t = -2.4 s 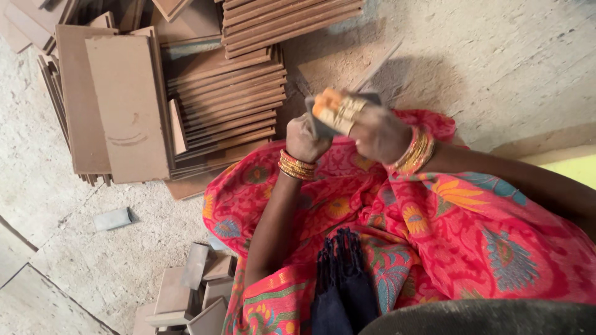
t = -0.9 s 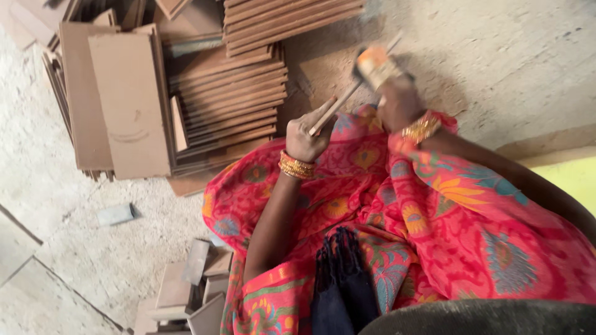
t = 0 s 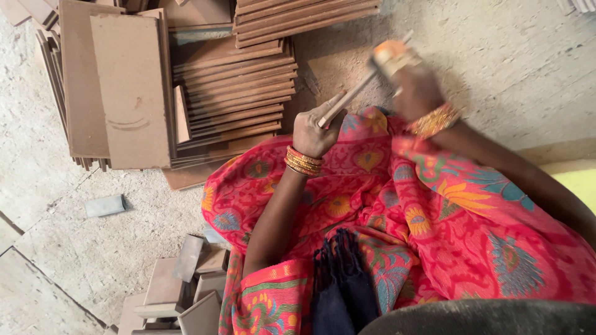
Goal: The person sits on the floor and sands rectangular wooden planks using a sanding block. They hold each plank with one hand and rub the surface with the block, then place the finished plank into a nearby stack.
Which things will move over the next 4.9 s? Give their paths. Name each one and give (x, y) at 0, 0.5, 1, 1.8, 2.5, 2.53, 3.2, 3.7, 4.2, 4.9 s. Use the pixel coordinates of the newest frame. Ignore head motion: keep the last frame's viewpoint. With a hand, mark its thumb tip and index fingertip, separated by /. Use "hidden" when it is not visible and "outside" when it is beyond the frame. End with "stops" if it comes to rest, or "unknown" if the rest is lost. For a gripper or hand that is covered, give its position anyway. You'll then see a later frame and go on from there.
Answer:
brown rectangular wooden plank: (363, 84) (363, 86) (365, 78) (344, 86) (390, 23) (388, 23) (389, 37) (388, 41) (385, 43) (383, 38)
dark grey sanding block: (391, 63) (398, 56) (340, 119) (384, 60) (422, 45) (415, 53) outside outside (437, 16) (426, 13)
left hand: (344, 112)/(343, 94) (341, 114)/(339, 96) (341, 117)/(337, 110) (318, 121)/(313, 120) (392, 47)/(379, 31) (392, 48)/(381, 31) (387, 49)/(386, 17) (385, 54)/(385, 23) (385, 48)/(382, 34) (385, 50)/(381, 28)
right hand: (387, 84)/(384, 62) (405, 79)/(395, 58) (352, 125)/(324, 112) (387, 79)/(378, 55) (418, 68)/(392, 29) (417, 67)/(391, 29) (432, 15)/outside (434, 24)/outside (425, 42)/outside (424, 41)/(408, 13)

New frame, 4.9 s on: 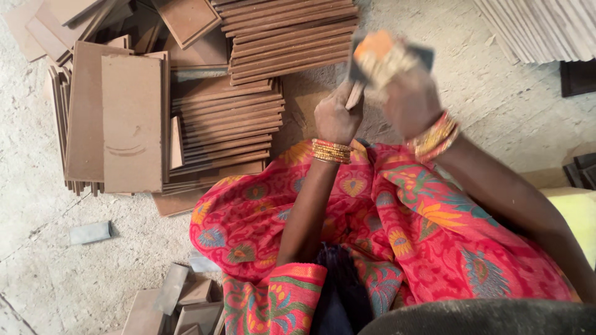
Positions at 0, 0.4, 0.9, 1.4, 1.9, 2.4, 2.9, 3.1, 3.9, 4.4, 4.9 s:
brown rectangular wooden plank: (358, 82) (364, 74) (359, 79) (357, 81) (359, 75) (361, 78) (365, 86) (366, 88) (357, 92) (353, 86) (362, 93)
dark grey sanding block: (391, 63) (376, 97) (377, 83) (388, 65) (400, 68) (403, 79) (411, 83) (418, 52) (400, 58) (389, 95) (412, 59)
left hand: (360, 91)/(356, 74) (368, 99)/(357, 88) (357, 99)/(352, 85) (354, 93)/(347, 75) (356, 97)/(348, 65) (362, 105)/(353, 69) (366, 114)/(361, 74) (363, 116)/(362, 74) (354, 104)/(349, 77) (349, 107)/(343, 75) (366, 110)/(357, 77)
right hand: (391, 85)/(376, 63) (372, 106)/(351, 79) (364, 99)/(351, 71) (387, 82)/(360, 52) (394, 64)/(396, 63) (390, 75)/(399, 57) (398, 83)/(411, 63) (406, 52)/(416, 34) (389, 69)/(379, 46) (384, 83)/(386, 72) (398, 54)/(406, 33)

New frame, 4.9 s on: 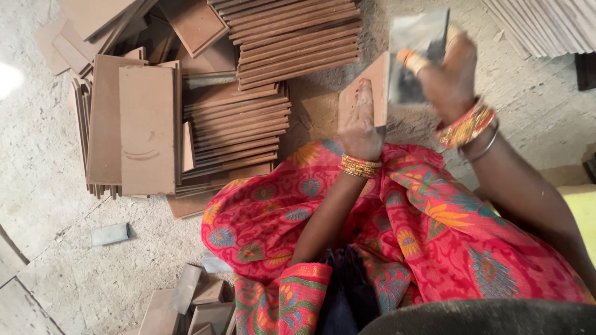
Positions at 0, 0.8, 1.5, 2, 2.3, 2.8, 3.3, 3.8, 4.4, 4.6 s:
brown rectangular wooden plank: (369, 93) (368, 97) (338, 124) (338, 106) (347, 98) (345, 101) (341, 107) (347, 99) (350, 101) (345, 103)
dark grey sanding block: (417, 57) (440, 27) (351, 92) (346, 106) (341, 126) (353, 102) (379, 58) (347, 128) (345, 140) (370, 83)
left hand: (373, 110)/(363, 78) (378, 117)/(362, 84) (334, 142)/(332, 115) (334, 125)/(327, 109) (336, 135)/(330, 131) (332, 131)/(329, 112) (330, 136)/(328, 116) (333, 139)/(332, 125) (339, 141)/(335, 121) (337, 135)/(330, 117)
right hand: (402, 52)/(410, 32) (435, 14)/(438, 18) (368, 105)/(352, 79) (363, 120)/(335, 96) (350, 138)/(332, 124) (367, 119)/(346, 103) (387, 77)/(387, 72) (348, 132)/(327, 120) (351, 146)/(335, 137) (376, 100)/(371, 92)

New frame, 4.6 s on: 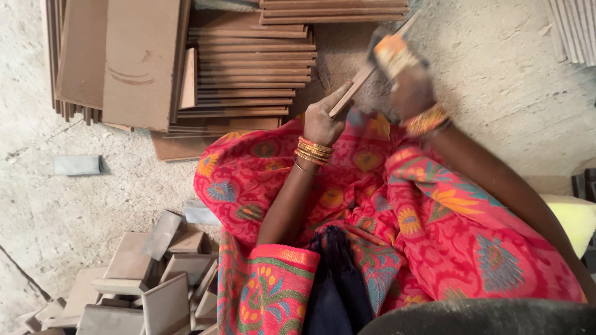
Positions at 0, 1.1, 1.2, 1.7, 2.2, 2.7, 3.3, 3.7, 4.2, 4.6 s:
brown rectangular wooden plank: (369, 69) (354, 78) (352, 73) (354, 71) (358, 76) (360, 70) (358, 70) (363, 65) (354, 70) (396, 46)
dark grey sanding block: (395, 52) (401, 26) (402, 18) (402, 21) (349, 103) (392, 56) (402, 40) (369, 90) (405, 14) (449, 41)
left hand: (351, 102)/(349, 81) (331, 112)/(334, 88) (328, 110)/(331, 87) (325, 111)/(331, 86) (329, 123)/(332, 108) (333, 111)/(335, 87) (333, 110)/(334, 86) (330, 115)/(334, 87) (332, 105)/(331, 85) (355, 93)/(357, 73)
right hand: (396, 73)/(393, 63) (404, 49)/(401, 45) (405, 46)/(401, 41) (406, 49)/(403, 41) (348, 119)/(332, 100) (390, 78)/(381, 70) (393, 52)/(389, 30) (369, 108)/(357, 86) (411, 36)/(412, 15) (443, 36)/(451, 34)

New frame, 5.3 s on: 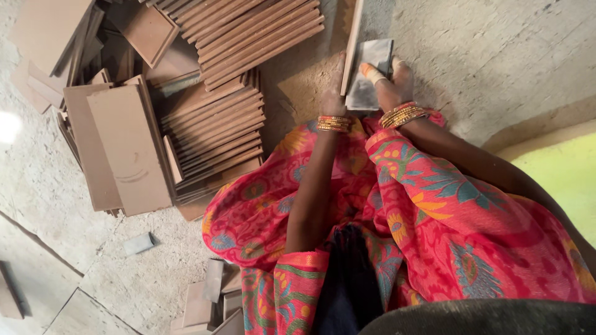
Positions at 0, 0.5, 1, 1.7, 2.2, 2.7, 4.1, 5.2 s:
brown rectangular wooden plank: (353, 45) (360, 48) (366, 46) (365, 33) (364, 26) (359, 27) (358, 47) (360, 20)
dark grey sanding block: (370, 74) (377, 88) (381, 89) outside (381, 29) (389, 86) (385, 29) (371, 71)
left hand: (357, 77)/(343, 50) (362, 77)/(351, 46) (365, 79)/(355, 49) (353, 90)/(353, 56) (365, 91)/(351, 51) (359, 79)/(350, 45) (358, 83)/(354, 54) (361, 89)/(359, 63)
right hand: (363, 66)/(369, 65) (365, 87)/(381, 75) (368, 92)/(389, 77) outside (370, 34)/(392, 19) (383, 90)/(395, 74) (366, 47)/(350, 29) (361, 85)/(342, 65)

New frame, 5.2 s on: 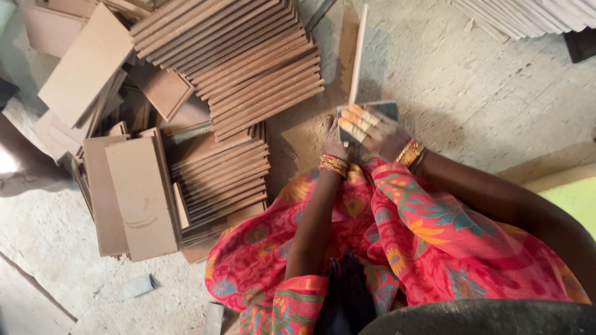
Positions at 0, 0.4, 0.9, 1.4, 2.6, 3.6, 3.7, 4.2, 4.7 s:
brown rectangular wooden plank: (356, 74) (348, 76) (352, 88) (361, 88) (362, 100) (379, 94) stops
dark grey sanding block: (367, 122) (363, 3) (366, 85) (394, 68) (344, 145) (417, 68) (413, 75) (411, 105) (394, 68)
left hand: (358, 134)/(356, 111) (347, 139)/(347, 105) (361, 109)/(346, 93) (364, 113)/(351, 96) (332, 150)/(323, 138) (363, 136)/(353, 149) (362, 138)/(353, 148) (354, 148)/(346, 135) (356, 136)/(352, 126)
right hand: (358, 134)/(341, 117) (370, 19)/(370, 11) (383, 100)/(351, 71) (389, 91)/(356, 58) (344, 156)/(323, 138) (409, 79)/(404, 65) (406, 82)/(397, 64) (402, 111)/(393, 90) (365, 83)/(362, 59)

